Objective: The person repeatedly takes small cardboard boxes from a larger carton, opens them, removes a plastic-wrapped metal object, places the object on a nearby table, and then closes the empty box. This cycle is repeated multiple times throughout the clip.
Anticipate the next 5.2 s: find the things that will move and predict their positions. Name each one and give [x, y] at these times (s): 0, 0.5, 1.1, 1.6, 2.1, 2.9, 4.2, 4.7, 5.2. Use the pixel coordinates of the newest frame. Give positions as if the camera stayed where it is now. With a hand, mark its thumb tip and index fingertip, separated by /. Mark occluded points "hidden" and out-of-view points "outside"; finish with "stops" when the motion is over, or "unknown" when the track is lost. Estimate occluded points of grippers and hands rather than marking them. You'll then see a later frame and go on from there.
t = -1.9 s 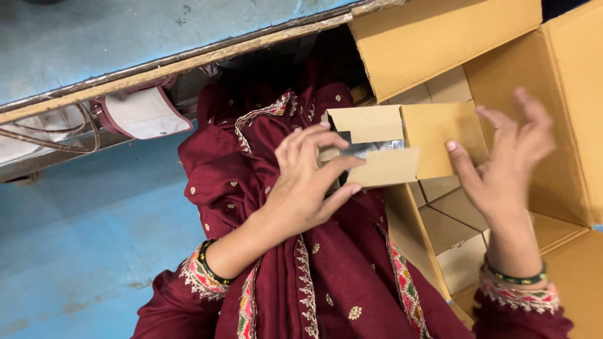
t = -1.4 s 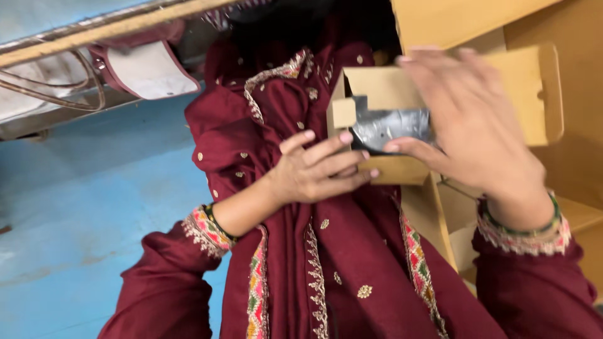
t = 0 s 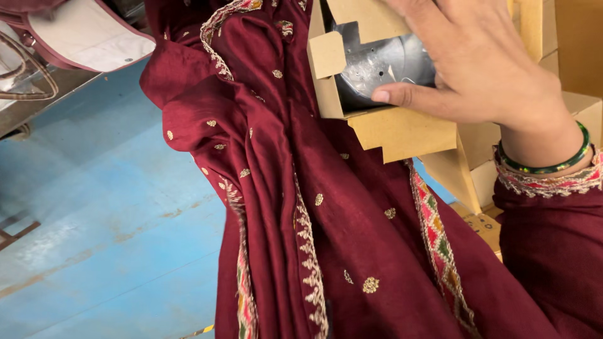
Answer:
small cardboard box: [382, 66] [382, 52] [389, 46] [415, 34] [370, 14] [346, 27] [349, 45] [330, 27] [344, 35]
black metal cylinder: [386, 71] [390, 57] [396, 55] [417, 45] [372, 10] [344, 27] [363, 28] [329, 11] outside
clear plastic bag: [391, 68] [394, 54] [401, 50] [424, 41] [375, 2] [347, 17] [352, 24] outside outside
right hand: [379, 93]/outside [387, 77]/outside [391, 83]/outside [390, 81]/outside [397, 97]/outside [374, 106]/[374, 19] [375, 113]/[398, 8] [360, 109]/outside [355, 82]/outside

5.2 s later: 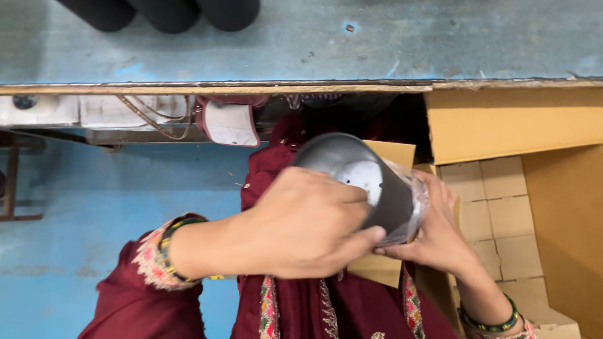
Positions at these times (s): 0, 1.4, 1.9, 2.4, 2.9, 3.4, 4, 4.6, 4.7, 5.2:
small cardboard box: [386, 221] [388, 221] [393, 218] [383, 220] [400, 227] [396, 221] [406, 219] [405, 223] [409, 222] [409, 230]
clear plastic bag: [407, 202] [377, 181] [406, 202] [384, 215] [388, 222] hidden hidden hidden hidden hidden
left hand: [372, 238]/[335, 228] [303, 173]/[348, 65] [398, 225]/[410, 208] [381, 244]/[381, 241] [355, 267]/[370, 228] [378, 227]/[381, 187] [387, 220]/[394, 196] [377, 227]/[375, 201] [371, 225]/[377, 201] [390, 222]/[385, 209]
right hand: [384, 248]/[398, 179] [405, 218]/[408, 208] [404, 228]/[415, 190] [401, 231]/[447, 176] [420, 227]/[453, 177] [429, 222]/[422, 208] [434, 290]/[430, 216] [384, 263]/[393, 208] [385, 261]/[392, 190] [380, 279]/[389, 178]

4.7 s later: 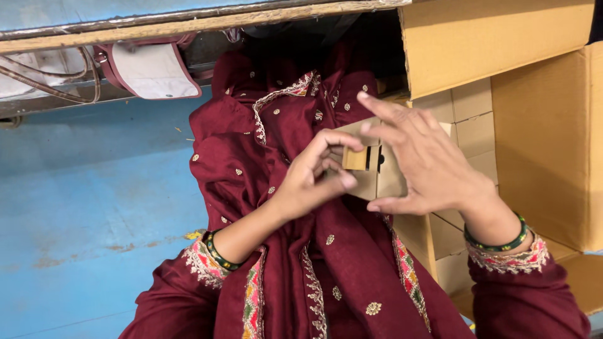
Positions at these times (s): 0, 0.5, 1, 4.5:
left hand: [346, 171]/[349, 143] [364, 163]/[357, 148] [359, 166]/[354, 145] [176, 26]/[182, 22]
right hand: [365, 207]/[366, 130] [361, 224]/[362, 117] [358, 219]/[356, 124] [471, 249]/[521, 222]

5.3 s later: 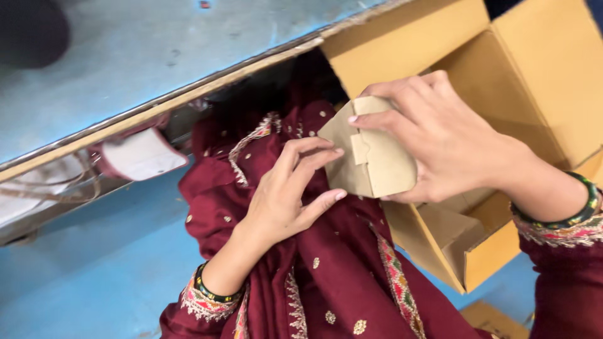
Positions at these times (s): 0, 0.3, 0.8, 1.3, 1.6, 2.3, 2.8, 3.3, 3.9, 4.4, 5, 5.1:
small cardboard box: [372, 151] [332, 162] [336, 158] [326, 153] [328, 151] [340, 148] [333, 163] [338, 180] [338, 159] [337, 163] [325, 173] [324, 173]
black metal cylinder: hidden hidden hidden [316, 156] [309, 156] [343, 156] [335, 167] [337, 179] [336, 158] [336, 163] [326, 170] [324, 166]
clear plastic bag: hidden hidden hidden hidden [311, 155] [346, 153] [338, 165] [337, 175] [337, 154] [336, 159] [319, 165] [318, 161]
left hand: [344, 192]/[336, 148] [323, 173]/[318, 149] [315, 176]/[302, 166] [299, 172]/[285, 169] [293, 175]/[282, 152] [326, 190]/[340, 182] [326, 216]/[328, 194] [314, 138]/[307, 125] [312, 191]/[309, 177] [285, 172]/[285, 162] [348, 187]/[338, 183] [347, 197]/[341, 192]
right hand: [388, 194]/[364, 122] [341, 199]/[308, 130] [342, 200]/[326, 143] [340, 192]/[319, 150] [387, 170]/[383, 115] [407, 155]/[404, 133] [343, 167]/[327, 108] [356, 216]/[367, 126] [355, 193]/[340, 116] [366, 205]/[342, 115] [347, 210]/[334, 131] [346, 210]/[333, 128]

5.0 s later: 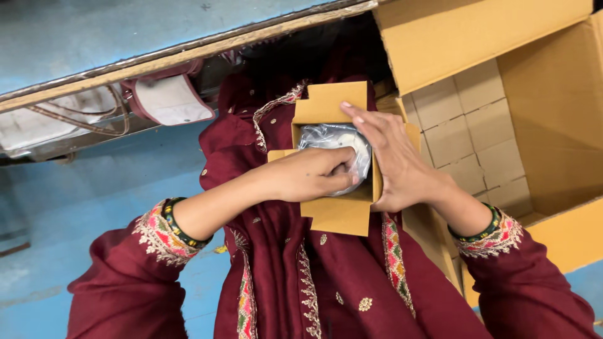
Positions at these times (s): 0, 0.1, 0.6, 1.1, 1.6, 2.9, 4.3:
small cardboard box: [337, 162] [336, 161] [321, 170] [328, 160] [307, 163] [340, 144] [355, 144]
black metal cylinder: [339, 158] [338, 154] [326, 163] [326, 158] [314, 153] outside hidden
clear plastic bag: [334, 151] [333, 148] [326, 161] [315, 155] [291, 152] [314, 149] [331, 156]
left hand: [359, 181]/[351, 173] [354, 193]/[350, 185] [328, 194]/[331, 181] [306, 170]/[304, 145] [340, 183]/[324, 178] outside unknown
right hand: [353, 204]/[356, 120] [353, 203]/[355, 116] [343, 206]/[337, 127] [343, 198]/[345, 115] [335, 199]/[311, 120] [359, 184]/[359, 156] [364, 183]/[379, 160]

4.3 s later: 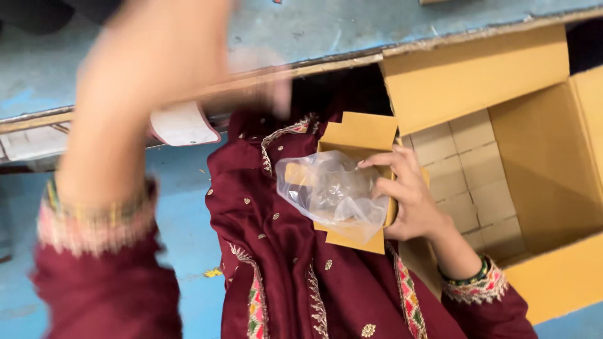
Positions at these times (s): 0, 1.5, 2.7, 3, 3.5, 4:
small cardboard box: [358, 184] [358, 187] [354, 197] [352, 193] [353, 196] [358, 201]
right hand: [365, 222]/[380, 201] [410, 242]/[420, 159] [333, 231]/[327, 149] [335, 237]/[328, 145] [341, 236]/[331, 152] [347, 239]/[335, 159]

